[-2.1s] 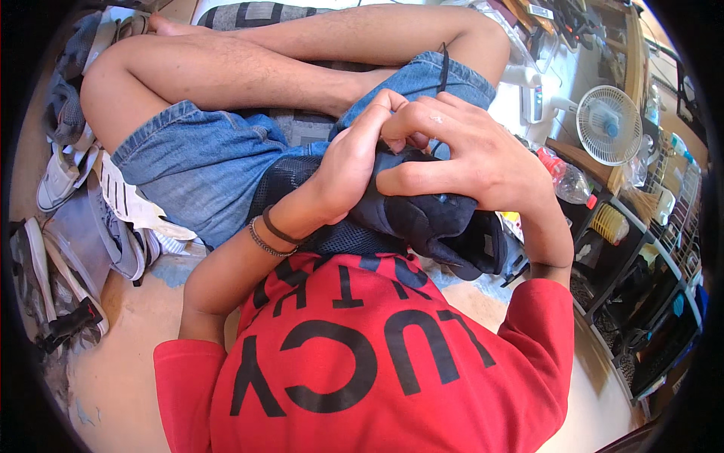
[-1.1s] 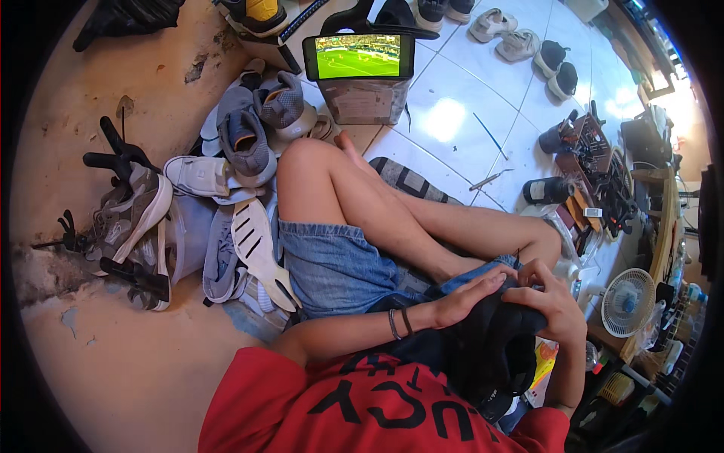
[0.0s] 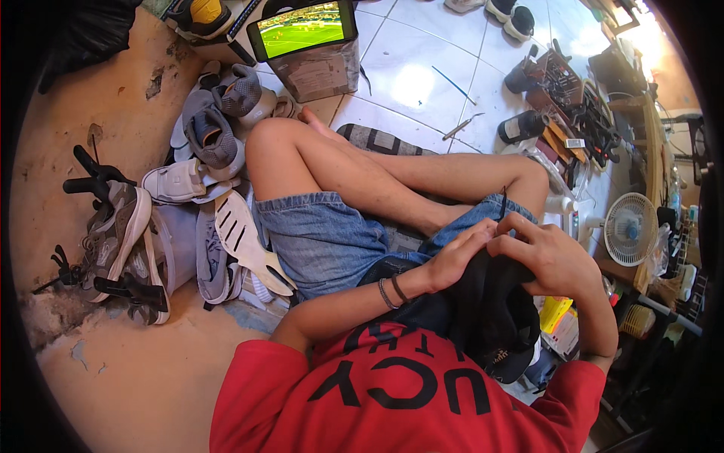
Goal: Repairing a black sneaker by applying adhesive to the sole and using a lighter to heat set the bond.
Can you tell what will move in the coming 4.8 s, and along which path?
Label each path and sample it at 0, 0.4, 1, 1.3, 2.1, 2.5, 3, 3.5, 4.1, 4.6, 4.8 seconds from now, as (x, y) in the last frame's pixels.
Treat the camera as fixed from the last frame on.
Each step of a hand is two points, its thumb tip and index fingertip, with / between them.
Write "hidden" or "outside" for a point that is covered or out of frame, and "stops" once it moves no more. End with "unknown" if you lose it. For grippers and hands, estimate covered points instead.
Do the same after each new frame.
black sneaker: (496, 311) (494, 317) (493, 314) (495, 314) (491, 298) (500, 306) (501, 310) (497, 314) (502, 317) (494, 284) (487, 256)
left hand: (485, 228)/(500, 235) (485, 235)/(504, 235) (482, 234)/(501, 230) (483, 234)/(500, 235) (471, 237)/(493, 235) (468, 264)/(496, 244) (471, 268)/(498, 249) (474, 276)/(498, 254) (473, 267)/(495, 249) (455, 209)/(468, 191) (429, 171)/(452, 164)
right hand: (524, 281)/(496, 250) (523, 286)/(495, 262) (519, 284)/(495, 261) (520, 286)/(490, 261) (507, 269)/(505, 244) (514, 289)/(510, 264) (509, 280)/(515, 272) (507, 292)/(509, 280) (505, 284)/(509, 276) (502, 246)/(504, 219) (523, 228)/(528, 208)

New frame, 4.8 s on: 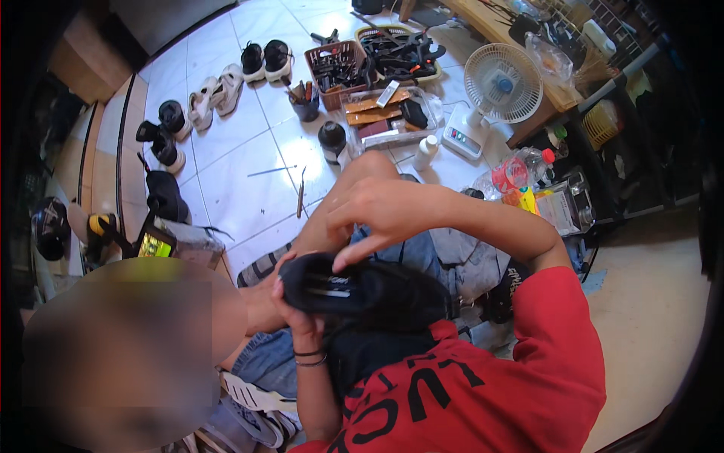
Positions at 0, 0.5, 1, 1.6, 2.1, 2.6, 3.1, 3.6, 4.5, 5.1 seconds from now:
black sneaker: (364, 290) (330, 276) (340, 280) (336, 295) (333, 294) (335, 290) (334, 295) (339, 284) (296, 256) (300, 255)
black spring clamp with blue tips: hidden hidden hidden (397, 65) (400, 42) (362, 125) stops
flat tan block: (373, 116) (373, 116) (373, 116) (373, 116) (373, 116) (373, 116) (373, 116) (388, 94) (278, 237) (285, 234)
left hand: (274, 279)/(293, 251) (256, 270)/(275, 245) (276, 267)/(286, 246) (267, 271)/(272, 267) (252, 268)/(258, 265) (242, 274)/(245, 267) (245, 269)/(247, 263) (265, 265)/(274, 259) (273, 249)/(270, 229) (274, 249)/(278, 231)
right hand: (348, 258)/(341, 237) (421, 214)/(447, 185) (431, 100)/(419, 103) (388, 65)/(389, 55) (396, 26)/(398, 31) (396, 115)/(409, 102) (423, 116)/(421, 111) (400, 91)/(400, 84) (268, 237)/(270, 225) (305, 245)/(292, 227)

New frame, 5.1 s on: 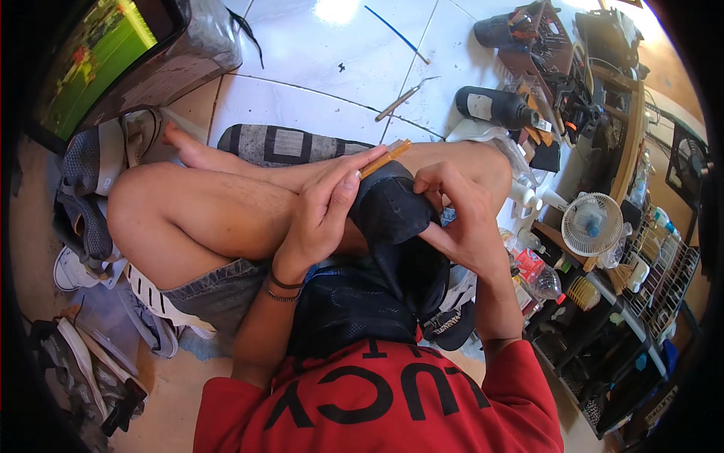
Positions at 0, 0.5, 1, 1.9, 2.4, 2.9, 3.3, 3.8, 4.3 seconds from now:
black sneaker: (402, 232) (412, 253) (401, 243) (299, 244) (306, 265) (363, 320) (405, 321) (306, 196) (278, 179)
black spring clamp with blue tips: (519, 121) (519, 121) (517, 110) (473, 236) (464, 269) (399, 309) (406, 298) (525, 207) (583, 89)
flat tan block: (382, 160) (381, 173) (373, 172) (191, 285) (212, 321) (313, 402) (357, 404) (166, 190) (145, 137)
left hand: (361, 178)/(379, 149) (388, 264)/(364, 150) (378, 227)/(354, 145) (277, 242)/(186, 221) (304, 272)/(206, 252) (363, 316)/(309, 343) (384, 336)/(350, 344) (236, 214)/(173, 164) (196, 216)/(162, 154)
right hand: (412, 218)/(422, 186) (518, 176)/(525, 177) (506, 109)/(519, 86) (471, 249)/(499, 224) (460, 287)/(460, 255) (395, 334)/(412, 302) (406, 328)/(425, 292) (510, 222)/(528, 201) (576, 86)/(590, 104)

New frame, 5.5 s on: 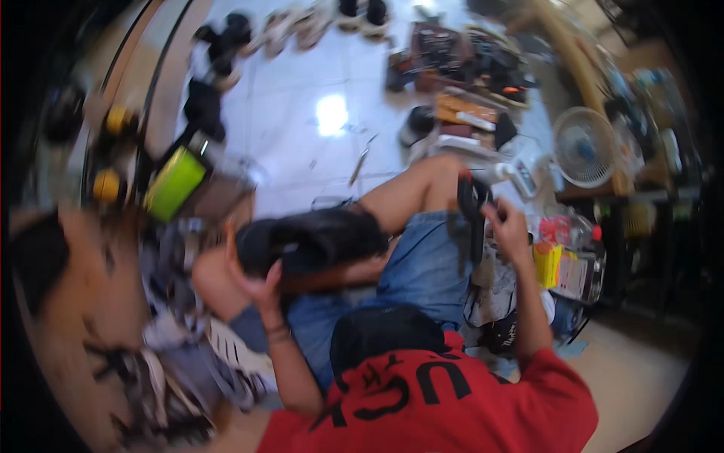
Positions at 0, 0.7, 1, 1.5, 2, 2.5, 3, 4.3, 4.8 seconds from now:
black sneaker: (311, 240) (373, 242) (383, 241) (384, 254) (414, 253) (431, 256) (428, 251) (337, 247) (325, 270)
black spring clamp with red tips: (472, 207) (464, 237) (477, 242) (456, 252) (445, 279) (450, 279) (438, 277) (497, 165) (511, 70)
flat tan block: (232, 246) (321, 243) (327, 252) (332, 273) (375, 282) (397, 295) (397, 301) (256, 243) (248, 278)
left hand: (276, 257)/(232, 234) (345, 277)/(308, 233) (349, 280)/(321, 236) (371, 290)/(331, 250) (395, 299)/(397, 255) (411, 312)/(417, 255) (410, 302)/(411, 249) (257, 291)/(257, 222) (220, 293)/(250, 265)
right hand: (482, 207)/(492, 213) (468, 263)/(484, 227) (484, 276)/(464, 239) (464, 272)/(453, 241) (465, 302)/(462, 281) (478, 296)/(481, 276) (476, 291)/(478, 269) (499, 194)/(504, 160) (500, 71)/(526, 72)

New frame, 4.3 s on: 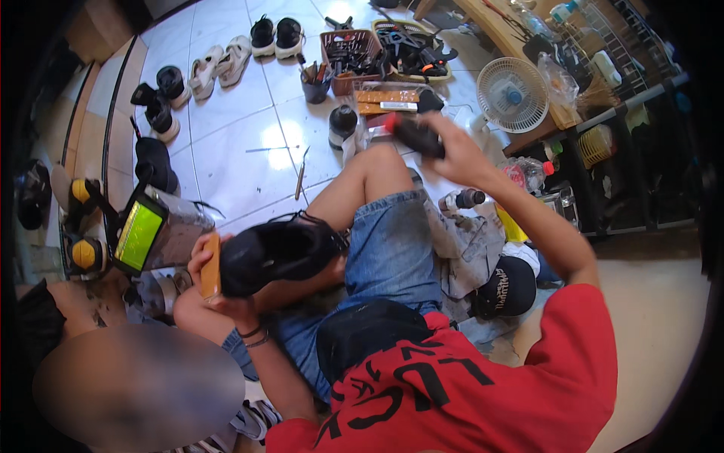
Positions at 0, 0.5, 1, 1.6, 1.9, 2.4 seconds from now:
black sneaker: (283, 254) (287, 282) (296, 266) (277, 293) (284, 281) (286, 301)
black spring clamp with red tips: (414, 135) (420, 47) hidden hidden hidden hidden
flat tan block: (210, 267) (219, 307) (231, 204) hidden hidden hidden
grey cloth: (466, 247) (466, 247) (466, 247) (466, 247) (466, 247) (412, 269)
left hand: (219, 308)/(209, 250) (197, 326)/(218, 295) (209, 201)/(222, 211) (207, 304)/(216, 299) (212, 316)/(216, 292) (215, 361)/(189, 310)
right hand: (425, 161)/(419, 127) (409, 52)/(435, 45) (251, 226)/(234, 192) (476, 98)/(467, 97) (467, 257)/(467, 244) (471, 220)/(464, 200)

